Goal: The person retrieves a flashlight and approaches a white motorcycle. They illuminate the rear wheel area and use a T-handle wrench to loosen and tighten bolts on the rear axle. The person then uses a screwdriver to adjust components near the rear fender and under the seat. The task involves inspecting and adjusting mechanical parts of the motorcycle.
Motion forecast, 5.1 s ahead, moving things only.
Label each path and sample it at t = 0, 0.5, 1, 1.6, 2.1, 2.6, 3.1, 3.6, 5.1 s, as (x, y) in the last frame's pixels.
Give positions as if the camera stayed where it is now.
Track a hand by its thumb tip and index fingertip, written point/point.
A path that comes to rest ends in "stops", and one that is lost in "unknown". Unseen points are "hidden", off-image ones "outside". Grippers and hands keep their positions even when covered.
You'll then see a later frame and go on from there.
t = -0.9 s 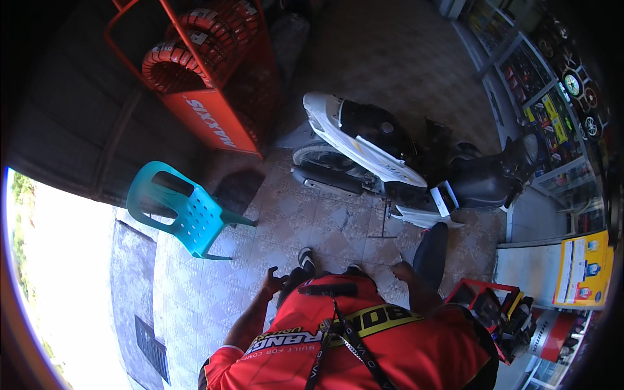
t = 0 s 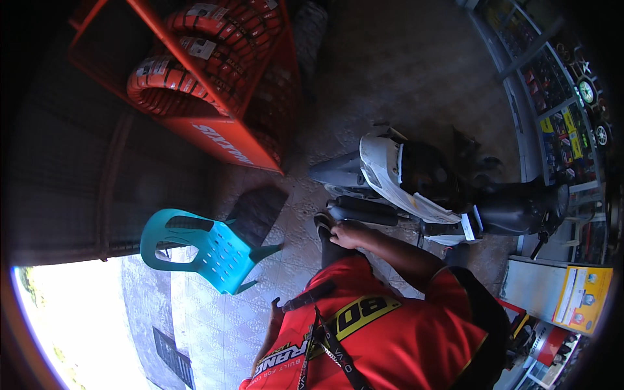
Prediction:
left hand: (280, 297)/(291, 296) (259, 236)/(264, 232) (247, 214)/(242, 207) (261, 146)/(255, 143) (304, 80)/(299, 81) (353, 48)/(351, 50) (364, 46)/(362, 49) (383, 46)/(385, 49) (390, 49)/(393, 51)
right hand: (331, 240)/(337, 235) (290, 153)/(296, 150) (366, 137)/(371, 136) (385, 122)/(389, 129) (406, 107)/(407, 114) (404, 111)/(402, 121) (395, 114)/(393, 122) (422, 106)/(422, 110) (395, 101)/(389, 108)

